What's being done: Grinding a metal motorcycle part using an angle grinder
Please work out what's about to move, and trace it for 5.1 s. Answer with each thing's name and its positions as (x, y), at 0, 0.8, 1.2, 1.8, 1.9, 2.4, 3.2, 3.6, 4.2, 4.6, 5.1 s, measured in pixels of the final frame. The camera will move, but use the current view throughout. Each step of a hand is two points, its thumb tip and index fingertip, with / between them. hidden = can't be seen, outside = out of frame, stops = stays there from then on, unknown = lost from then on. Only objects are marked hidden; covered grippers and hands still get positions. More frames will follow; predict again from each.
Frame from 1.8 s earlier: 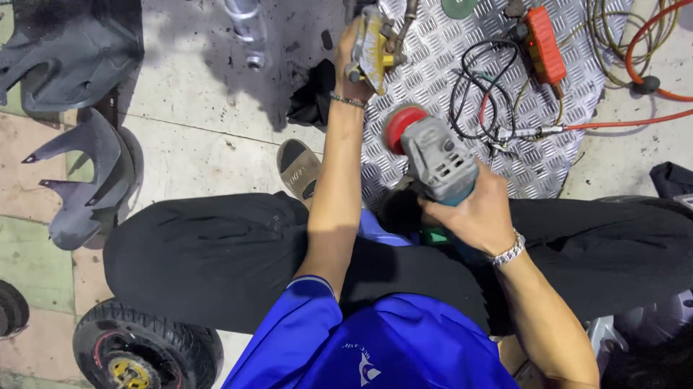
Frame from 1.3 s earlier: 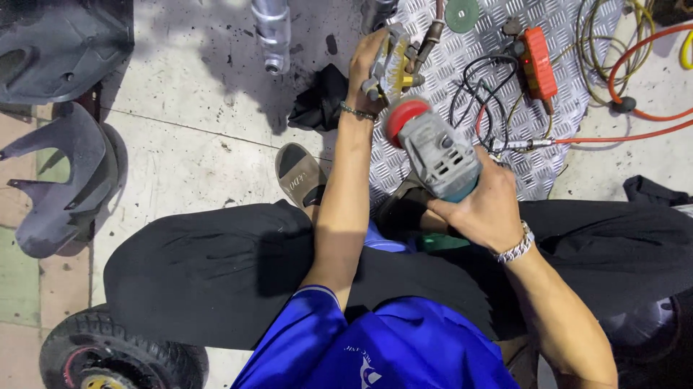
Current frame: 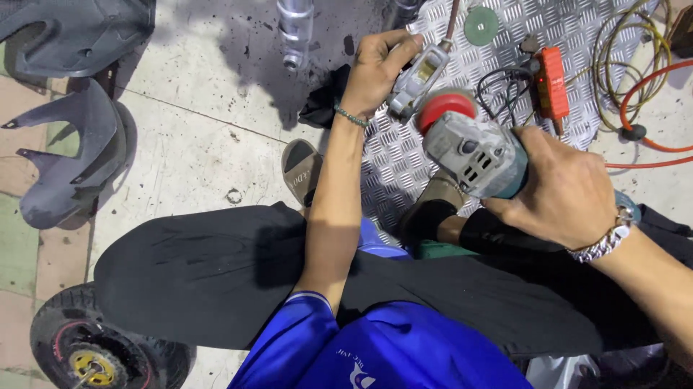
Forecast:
teal angle grinder with red wire cup brush: (504, 165) (508, 162) (494, 169) (480, 175) (481, 174) (475, 176) (477, 177) (482, 178) (495, 167) (492, 153) (501, 150)
metal motorcycle brake caliper: (419, 81) (416, 82) (415, 81) (430, 71) (431, 71) (437, 71) (443, 66) (435, 65) (385, 81) (386, 87) (385, 93)
left hand: (417, 43)/(425, 51) (414, 42)/(420, 47) (414, 41)/(422, 43) (422, 38)/(417, 45) (420, 39)/(416, 43) (427, 40)/(424, 51) (427, 42)/(424, 43) (422, 40)/(415, 40) (385, 36)/(397, 37) (395, 46)/(403, 49) (398, 49)/(408, 57)
right hand: (497, 194)/(519, 143) (496, 189)/(520, 133) (490, 191)/(509, 138) (476, 204)/(493, 146) (477, 204)/(496, 154) (473, 204)/(494, 158) (469, 209)/(494, 155) (478, 206)/(500, 156) (483, 196)/(506, 157) (478, 182)/(501, 134) (485, 179)/(514, 142)

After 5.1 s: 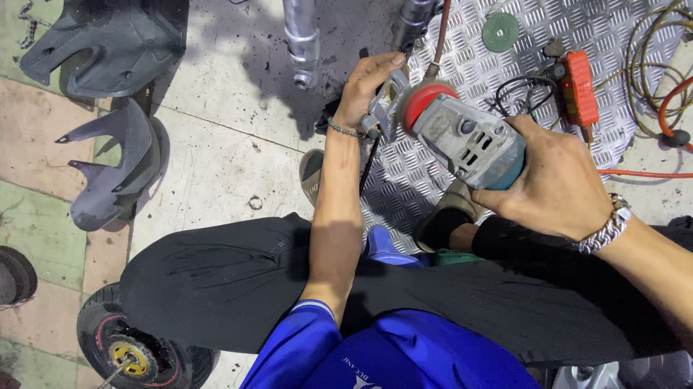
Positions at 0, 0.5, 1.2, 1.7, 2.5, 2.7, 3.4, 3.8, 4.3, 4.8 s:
teal angle grinder with red wire cup brush: (498, 158) (497, 155) (489, 167) (489, 165) (487, 168) (495, 163) (496, 163) (488, 168) stops
left hand: (397, 63)/(408, 71) (404, 63)/(414, 70) (402, 59)/(414, 63) (403, 59)/(414, 62) (397, 64)/(396, 82) (399, 60)/(411, 79) (399, 62)/(406, 77) (397, 63)/(395, 78) (397, 57)/(396, 76) (386, 56)/(398, 51)
right hand: (483, 187)/(512, 150) (481, 186)/(509, 144) (474, 195)/(508, 157) (477, 194)/(501, 141) (477, 202)/(497, 163) (483, 199)/(497, 158) (481, 197)/(497, 161) (477, 202)/(491, 166) (481, 203)/(504, 165) (472, 195)/(502, 152)

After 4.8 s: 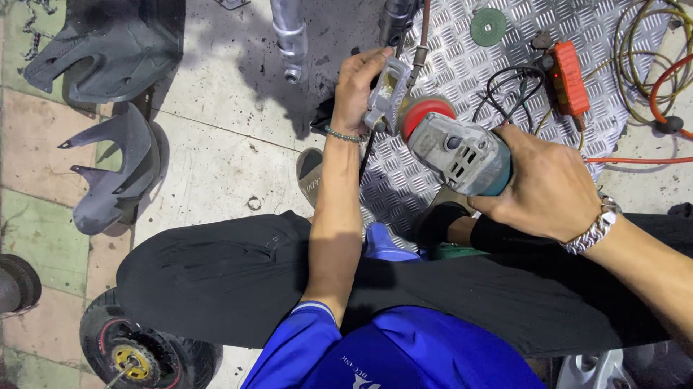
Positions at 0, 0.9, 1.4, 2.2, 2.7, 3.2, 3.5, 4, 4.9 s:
teal angle grinder with red wire cup brush: (487, 165) (485, 164) (491, 157) (490, 160) (479, 179) (480, 189) (481, 185) (482, 186) (483, 177)
metal motorcycle brake caliper: (388, 94) (393, 94) (388, 96) (384, 96) (381, 96) (380, 97) (380, 108) (378, 113) (381, 114)
left hand: (382, 57)/(393, 52) (388, 55)/(399, 62) (385, 60)/(396, 60) (380, 59)/(392, 53) (374, 60)/(385, 52) (377, 60)/(390, 53) (386, 63)/(391, 80) (384, 68)/(387, 92) (388, 72)/(392, 82)
right hand: (472, 193)/(500, 149) (471, 192)/(506, 151) (483, 180)/(508, 140) (480, 186)/(505, 144) (476, 212)/(493, 167) (470, 229)/(492, 167) (470, 223)/(488, 177) (473, 223)/(486, 183) (474, 207)/(493, 152)

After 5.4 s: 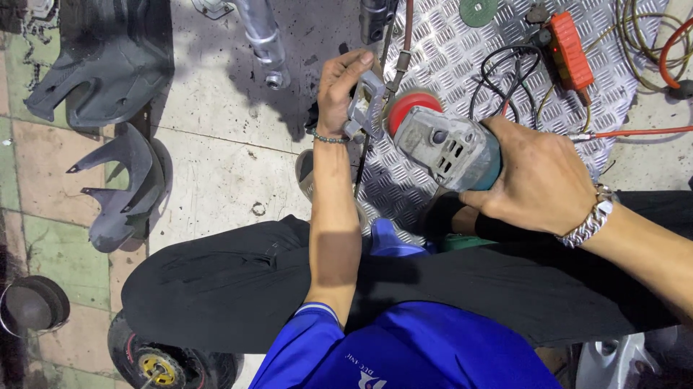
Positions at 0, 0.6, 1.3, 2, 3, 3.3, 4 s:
metal motorcycle brake caliper: (366, 105) (367, 102) (363, 109) (365, 98) (375, 99) (380, 100) (380, 101)
right hand: (470, 192)/(489, 141) (469, 192)/(488, 142) (461, 189)/(489, 146) (467, 193)/(482, 140) (462, 205)/(482, 150) (467, 202)/(476, 155) (470, 201)/(478, 157)

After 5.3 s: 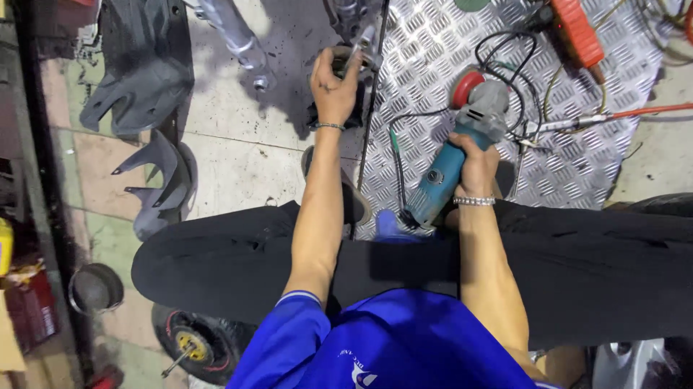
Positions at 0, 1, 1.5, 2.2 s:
teal angle grinder with red wire cup brush: (457, 151) (459, 170) (452, 168) (428, 118)
metal motorcycle brake caliper: (357, 56) (380, 67) stops
left hand: (359, 56)/(351, 54) (415, 228)/(430, 194) (442, 227)/(441, 206) (417, 162)/(395, 137)
right hand: (458, 138)/(458, 135) (457, 144)/(461, 150) (447, 147)/(450, 150) (386, 177)/(417, 153)

